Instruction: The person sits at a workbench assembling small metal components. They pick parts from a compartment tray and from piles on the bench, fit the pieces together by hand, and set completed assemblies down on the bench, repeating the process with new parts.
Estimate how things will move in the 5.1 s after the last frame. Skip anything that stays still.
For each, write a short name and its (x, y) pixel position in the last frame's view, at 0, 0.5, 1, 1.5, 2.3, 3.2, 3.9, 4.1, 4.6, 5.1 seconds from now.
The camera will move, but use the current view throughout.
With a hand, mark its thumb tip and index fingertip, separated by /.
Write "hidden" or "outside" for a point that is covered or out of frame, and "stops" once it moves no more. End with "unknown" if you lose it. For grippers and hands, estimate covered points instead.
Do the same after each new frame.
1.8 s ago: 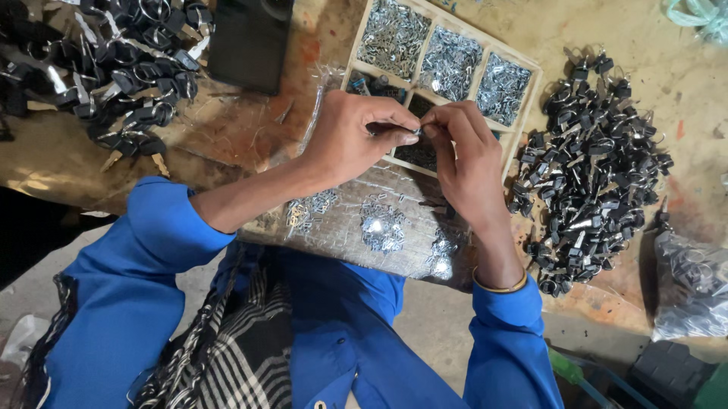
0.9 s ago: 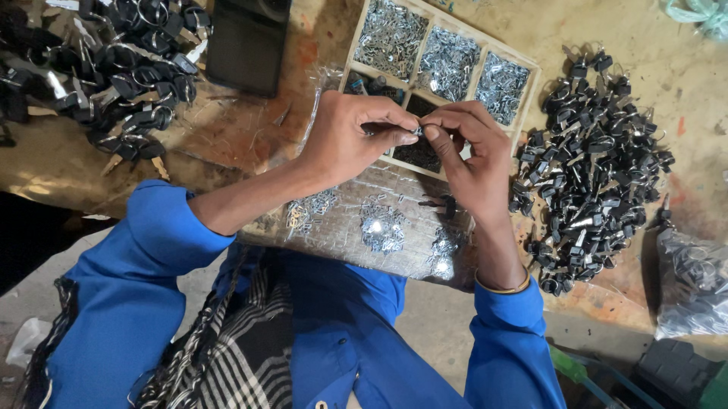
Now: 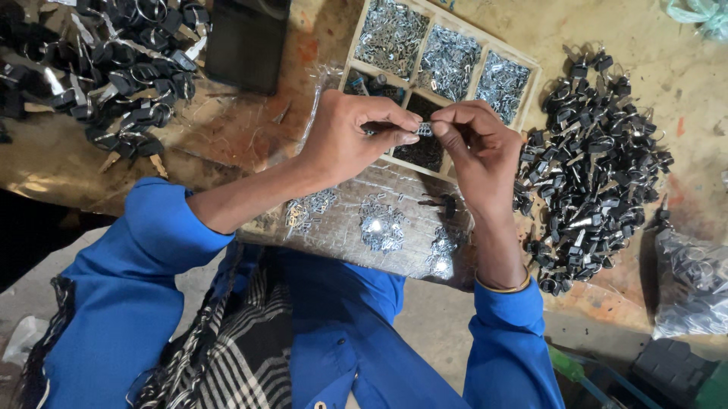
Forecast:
small metal lock cylinder with blue ring: (424, 130) (398, 118) (406, 108) (435, 105) (416, 102) (350, 279) (374, 299) (368, 298) (354, 308) (379, 324)
left hand: (413, 135)/(416, 123) (392, 125)/(394, 110) (392, 115)/(394, 100) (419, 116)/(422, 100) (402, 108)/(402, 93) (339, 285)/(336, 271) (364, 308)/(364, 296) (359, 308)/(359, 295) (345, 318)/(346, 309) (369, 332)/(372, 321)
right hand: (435, 124)/(437, 114) (410, 120)/(408, 108) (423, 115)/(424, 102) (445, 107)/(444, 99) (445, 134)/(448, 115) (376, 309)/(388, 299) (399, 310)/(408, 308) (383, 307)/(387, 300) (360, 314)/(364, 311) (381, 331)/(386, 329)

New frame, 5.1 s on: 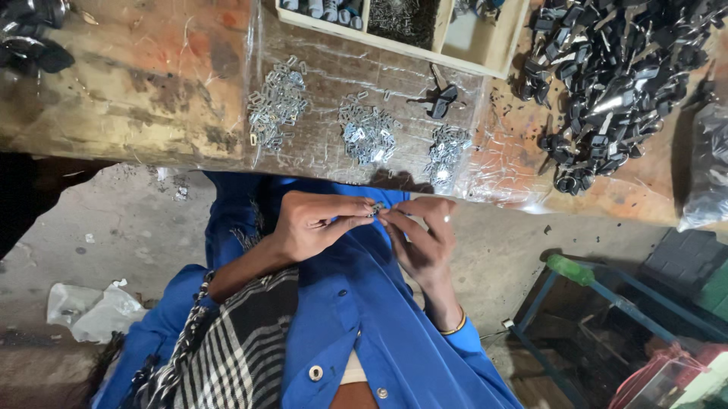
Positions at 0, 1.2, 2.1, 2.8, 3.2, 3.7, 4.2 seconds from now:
small metal lock cylinder with blue ring: (377, 209) (382, 190) (372, 197) (371, 179) (368, 189) (361, 197) (375, 220)
left hand: (365, 220)/(367, 205) (374, 200)/(371, 186) (362, 209)/(360, 192) (361, 194)/(357, 177) (359, 204)/(355, 188) (344, 212)/(349, 201) (366, 233)/(366, 221)
right hand: (381, 218)/(385, 211) (408, 202)/(412, 195) (416, 199)/(430, 189) (409, 202)/(415, 197) (382, 205)/(386, 202) (366, 213)/(383, 201) (378, 226)/(386, 219)

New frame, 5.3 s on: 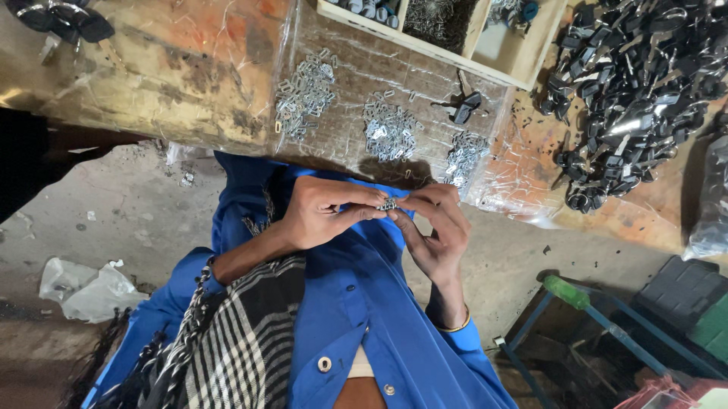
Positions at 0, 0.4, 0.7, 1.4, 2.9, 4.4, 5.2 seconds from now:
small metal lock cylinder with blue ring: (388, 204) (384, 203) (384, 201) (377, 183) (392, 201) (374, 188) (370, 190)
left hand: (373, 213)/(378, 198) (372, 209)/(377, 195) (370, 209)/(373, 194) (367, 196)/(366, 181) (378, 216)/(380, 200) (361, 202)/(360, 185) (359, 202)/(358, 183)
right hand: (390, 212)/(402, 200) (387, 209)/(395, 200) (386, 204)/(397, 193) (400, 197)/(403, 195) (396, 213)/(416, 207) (379, 207)/(389, 194) (407, 189)/(411, 182)

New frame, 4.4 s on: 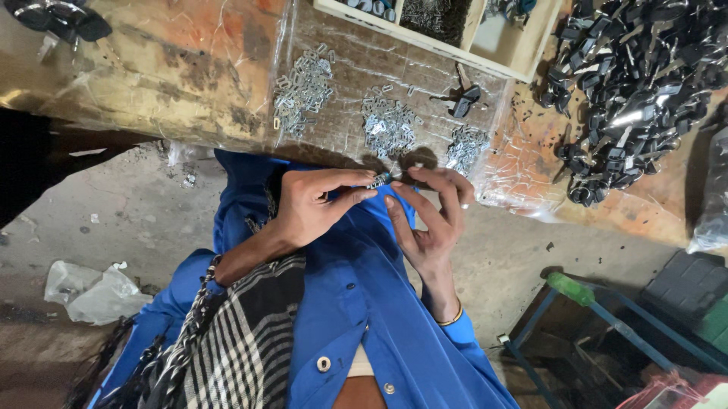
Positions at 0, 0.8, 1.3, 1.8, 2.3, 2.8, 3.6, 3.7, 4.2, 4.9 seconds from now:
right hand: (386, 199)/(395, 186) (413, 182)/(416, 174) (380, 200)/(384, 189) (401, 186)/(409, 182) (417, 180)/(431, 170) (404, 192)/(424, 169) (388, 192)/(393, 183) (385, 191)/(391, 185) (380, 197)/(387, 194) (408, 200)/(419, 187)

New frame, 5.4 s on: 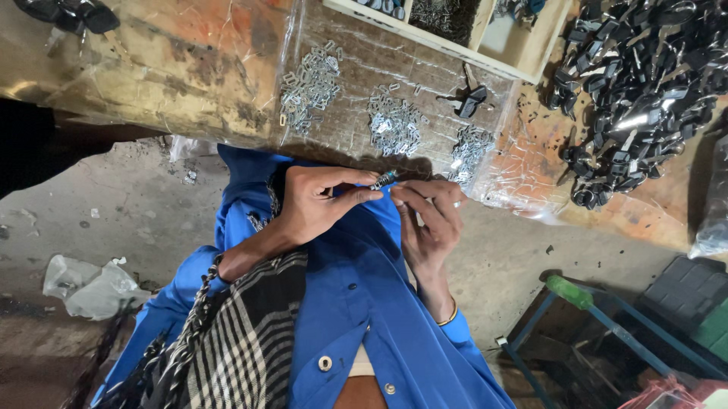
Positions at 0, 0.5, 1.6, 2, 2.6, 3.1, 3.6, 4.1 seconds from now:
small metal lock cylinder with blue ring: (384, 181) (394, 202) (385, 177) (390, 188) (382, 179) (378, 180) (376, 201) (370, 206)
left hand: (375, 194)/(371, 176) (384, 215)/(384, 200) (377, 191)/(373, 174) (366, 199)/(377, 192) (370, 188)/(366, 173) (365, 192)/(365, 176) (363, 213)/(364, 191) (359, 206)/(354, 195)
right hand: (393, 195)/(398, 191) (396, 217)/(403, 205) (396, 191)/(404, 189) (390, 204)/(405, 197) (436, 193)/(443, 194) (383, 190)/(400, 188) (379, 208)/(387, 183) (365, 215)/(374, 197)

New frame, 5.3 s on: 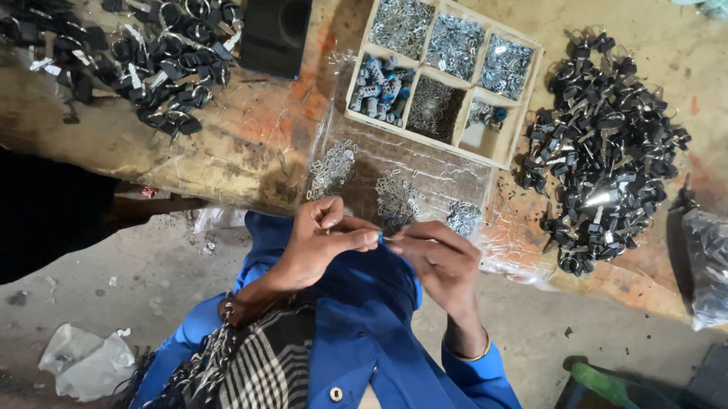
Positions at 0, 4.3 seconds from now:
left hand: (368, 234)/(329, 227) outside
right hand: (401, 249)/(399, 242) (483, 95)/(486, 78)

